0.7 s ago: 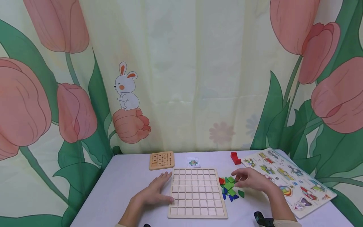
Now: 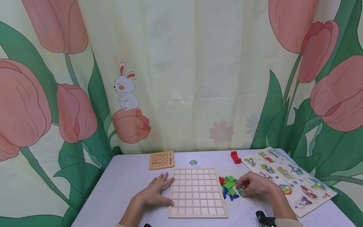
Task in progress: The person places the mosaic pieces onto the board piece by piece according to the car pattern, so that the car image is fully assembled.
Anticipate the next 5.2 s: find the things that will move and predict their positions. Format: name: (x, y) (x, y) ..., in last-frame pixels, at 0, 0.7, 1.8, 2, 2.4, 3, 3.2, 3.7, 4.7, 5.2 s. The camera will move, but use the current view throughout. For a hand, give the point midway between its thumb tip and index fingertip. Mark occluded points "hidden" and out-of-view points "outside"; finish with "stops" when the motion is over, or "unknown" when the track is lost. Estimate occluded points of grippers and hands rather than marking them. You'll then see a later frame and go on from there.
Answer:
dark green quarter-circle tile: (241, 192) (239, 185) (218, 169) (216, 169) (207, 169) (190, 176) (193, 176) (190, 179) (188, 182) (189, 182)
right hand: (243, 193) (240, 185) (220, 169) (218, 169) (209, 169) (192, 178) (194, 177) (192, 179) (190, 183) (194, 175)

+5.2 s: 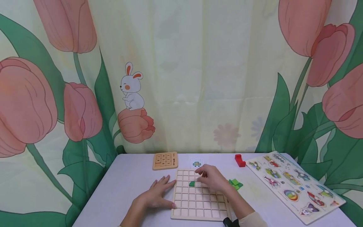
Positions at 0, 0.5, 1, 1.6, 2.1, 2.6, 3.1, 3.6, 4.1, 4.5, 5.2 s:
light green square tile: (235, 182) hidden hidden (235, 182) (235, 182) (235, 181) (227, 171) (220, 169) (209, 170) (203, 170) (199, 177)
right hand: (198, 177) (223, 168) (232, 176) (235, 182) (235, 182) (235, 182) (228, 172) (222, 170) (210, 172) (205, 171) (200, 178)

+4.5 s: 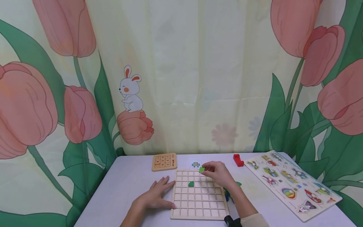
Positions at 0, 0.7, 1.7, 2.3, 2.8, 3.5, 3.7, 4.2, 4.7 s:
light green square tile: (202, 170) (197, 176) (198, 183) stops
right hand: (204, 171) (199, 177) (199, 186) (203, 176) (219, 171) (238, 181) stops

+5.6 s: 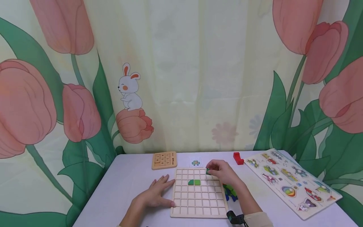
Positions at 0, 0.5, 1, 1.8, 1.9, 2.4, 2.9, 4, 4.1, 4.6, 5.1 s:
dark green quarter-circle tile: (208, 172) (203, 179) (203, 182) stops
right hand: (209, 171) (204, 179) (204, 182) (203, 183) (203, 183) (209, 174) (222, 169) (231, 179) stops

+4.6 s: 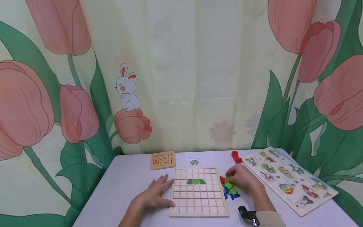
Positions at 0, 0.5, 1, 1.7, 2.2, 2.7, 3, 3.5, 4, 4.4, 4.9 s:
dark green quarter-circle tile: (228, 178) (228, 178) (229, 176) (218, 165) (202, 171) (191, 176) (187, 179) (183, 184) (183, 187) stops
right hand: (229, 179) (229, 179) (230, 178) (220, 165) (204, 171) (192, 177) (189, 180) (184, 185) (184, 189) (184, 189) (189, 180)

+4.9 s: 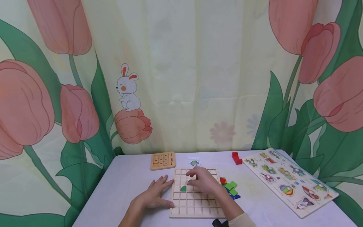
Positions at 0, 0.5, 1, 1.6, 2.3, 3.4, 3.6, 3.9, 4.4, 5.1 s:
light green square tile: (233, 184) (233, 184) (233, 184) (233, 184) (231, 184) (229, 185) (229, 186) (225, 183) (213, 175) (198, 175)
right hand: (189, 181) (203, 169) (215, 165) (223, 172) (229, 187) (230, 188) (230, 187) (226, 181) (214, 174) (199, 175)

